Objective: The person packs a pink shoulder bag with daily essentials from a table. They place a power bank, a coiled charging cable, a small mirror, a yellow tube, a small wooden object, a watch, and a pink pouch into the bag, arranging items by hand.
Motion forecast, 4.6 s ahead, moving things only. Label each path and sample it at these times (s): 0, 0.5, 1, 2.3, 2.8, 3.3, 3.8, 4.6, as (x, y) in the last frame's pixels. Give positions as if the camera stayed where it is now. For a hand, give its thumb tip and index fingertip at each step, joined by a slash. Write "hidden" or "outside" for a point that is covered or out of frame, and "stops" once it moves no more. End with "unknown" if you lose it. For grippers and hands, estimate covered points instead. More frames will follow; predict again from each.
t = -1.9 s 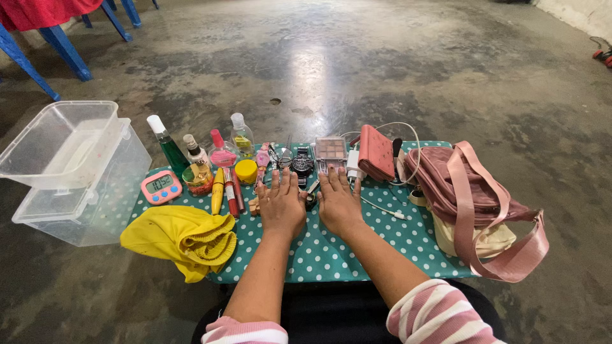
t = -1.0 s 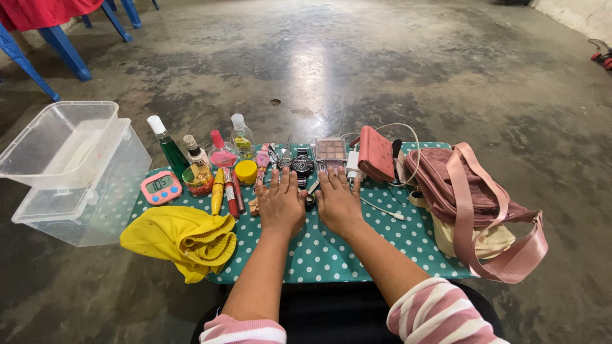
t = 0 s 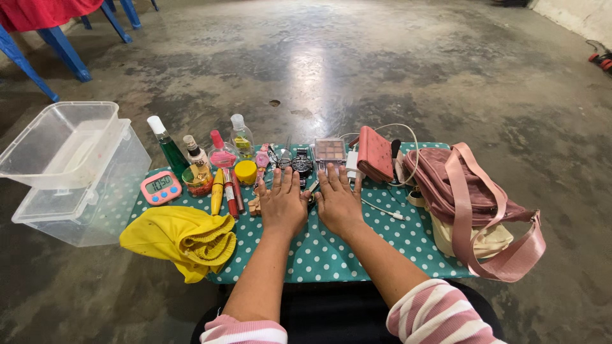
pink shoulder bag: (458, 189) (458, 189) (458, 189) (455, 188) (477, 139) (408, 142) (359, 183) (366, 185)
left hand: (306, 191)/(295, 172) (322, 187)/(309, 167) (380, 176)/(367, 151) (434, 183)/(433, 168) (410, 174)/(410, 157) (352, 164)/(350, 152) (299, 166)/(298, 161) (365, 179)/(349, 158)
right hand: (318, 194)/(322, 171) (337, 186)/(343, 164) (402, 155)/(411, 137) (475, 170)/(481, 177) (503, 129)/(517, 123) (443, 151)/(446, 130) (381, 190)/(376, 167) (376, 196)/(379, 172)

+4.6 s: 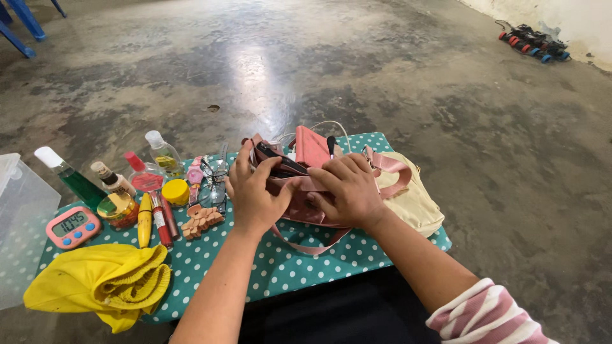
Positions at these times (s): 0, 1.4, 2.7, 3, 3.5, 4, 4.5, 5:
pink shoulder bag: (298, 188) (308, 186) (303, 197) (303, 196) (304, 187) (312, 203) (318, 205) (326, 207)
left hand: (299, 181)/(281, 161) (294, 193)/(295, 175) (276, 233)/(284, 221) (284, 241)/(289, 220) (287, 210)/(277, 175) (268, 201)/(279, 172) (284, 205)/(290, 174) (313, 195)/(287, 153)
right hand: (310, 198)/(309, 173) (325, 170)/(328, 159) (329, 173)/(318, 170) (323, 180)/(318, 172) (322, 173)/(326, 163) (338, 187)/(328, 165) (345, 193)/(333, 173) (336, 185)/(335, 160)

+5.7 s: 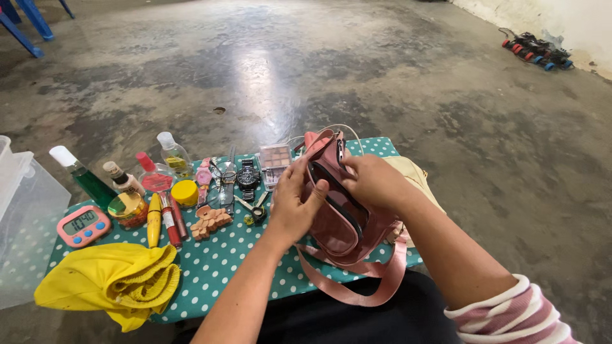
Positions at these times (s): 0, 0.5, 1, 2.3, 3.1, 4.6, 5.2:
pink shoulder bag: (339, 210) (332, 228) stops
white charger adapter: hidden hidden hidden (309, 163) (309, 157) (241, 180) (238, 189)
white charging cable: (347, 127) (347, 127) (347, 127) (347, 127) (329, 115) (332, 171) (333, 172)
coral pink wallet: (312, 139) hidden hidden (340, 145) (336, 156) stops
left hand: (324, 185)/(304, 158) (262, 189)/(247, 167) (253, 189)/(242, 168) (310, 178)/(299, 155) (299, 166)/(300, 139) (234, 196)/(242, 166) (229, 202)/(244, 175)
right hand: (348, 184)/(343, 165) (268, 160)/(263, 140) (294, 149)/(300, 132) (312, 174)/(314, 151) (317, 151)/(315, 139) (255, 181)/(251, 166) (251, 193)/(251, 182)

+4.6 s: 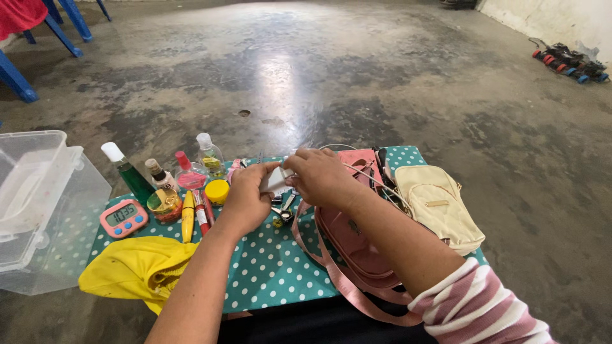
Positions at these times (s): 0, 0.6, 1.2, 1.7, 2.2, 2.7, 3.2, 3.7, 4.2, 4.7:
pink shoulder bag: (354, 237) (354, 237) (354, 237) (354, 237) (354, 237) (354, 237) (368, 236) (362, 237) (352, 231) (351, 234)
white charger adapter: (274, 180) (271, 188) (255, 188) (270, 188) (313, 163) (340, 156) (367, 142) (360, 153) (355, 152) (332, 173)
white charging cable: (368, 175) (368, 176) (363, 176) (334, 147) stops
left hand: (266, 195)/(276, 165) (262, 200)/(278, 175) (251, 195)/(246, 163) (273, 191)/(261, 161) (314, 170)/(301, 146) (335, 192)/(328, 197) (365, 201)/(362, 185) (348, 195)/(336, 191) (315, 189)/(314, 184) (313, 187)/(314, 182)
right hand: (288, 181)/(285, 167) (284, 192)/(283, 181) (301, 209)/(293, 174) (306, 181)/(302, 174) (316, 161)/(310, 148) (342, 146)/(344, 134) (375, 129)/(376, 124) (370, 137)/(367, 135) (364, 142)/(366, 136) (333, 157)/(332, 148)

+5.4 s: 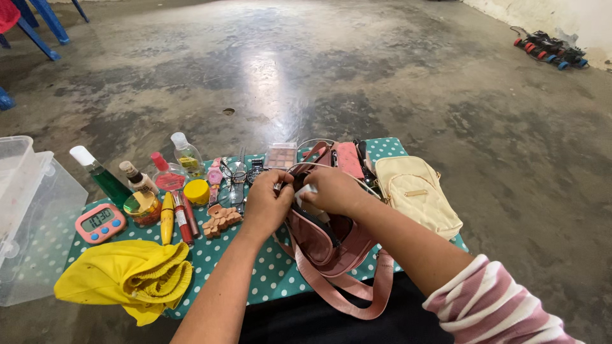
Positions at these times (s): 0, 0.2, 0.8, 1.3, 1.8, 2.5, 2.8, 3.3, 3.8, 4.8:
white charger adapter: (306, 195) (304, 200) (303, 204) (314, 205) hidden hidden hidden hidden hidden hidden
white charging cable: (311, 163) (311, 163) (311, 163) (307, 172) (310, 170) (279, 137) (260, 135) (252, 148) (231, 155) (284, 157)
left hand: (289, 186)/(289, 179) (290, 187)/(290, 179) (291, 189)/(291, 181) (296, 183)/(296, 178) (312, 187)/(309, 170) (284, 167)/(269, 151) (258, 160)/(251, 158) (240, 176)/(248, 181) (236, 182)/(228, 168) (236, 162)/(230, 170)
right hand: (302, 195)/(304, 184) (302, 206)/(305, 197) (302, 207)/(305, 198) (310, 199)/(301, 191) (319, 175)/(314, 172) (305, 137)/(305, 139) (294, 133)/(296, 136) (297, 143)/(299, 144) (283, 157)/(278, 150) (246, 186)/(238, 179)

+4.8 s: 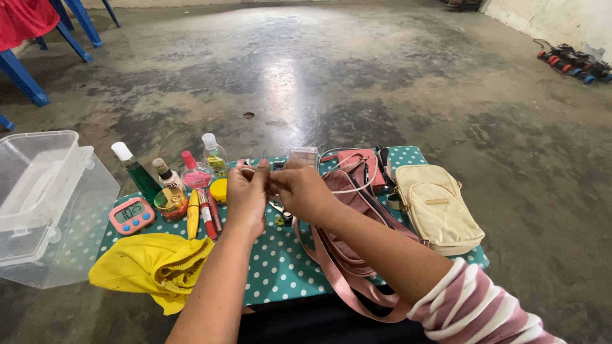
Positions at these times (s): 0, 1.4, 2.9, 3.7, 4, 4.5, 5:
white charging cable: (335, 158) (278, 168) (261, 162) (280, 176) (279, 178) (266, 167) (272, 167)
left hand: (265, 161)/(258, 170) (258, 183)/(253, 178) (247, 145)/(237, 147) (265, 164)/(258, 156) (255, 164)/(247, 154) (267, 174)/(262, 156) (276, 176)/(273, 170)
right hand: (274, 186)/(267, 179) (294, 172)/(297, 170) (297, 176)/(290, 168) (335, 120)/(331, 113) (316, 117)/(312, 110) (294, 171)/(292, 167) (281, 171)/(280, 167)

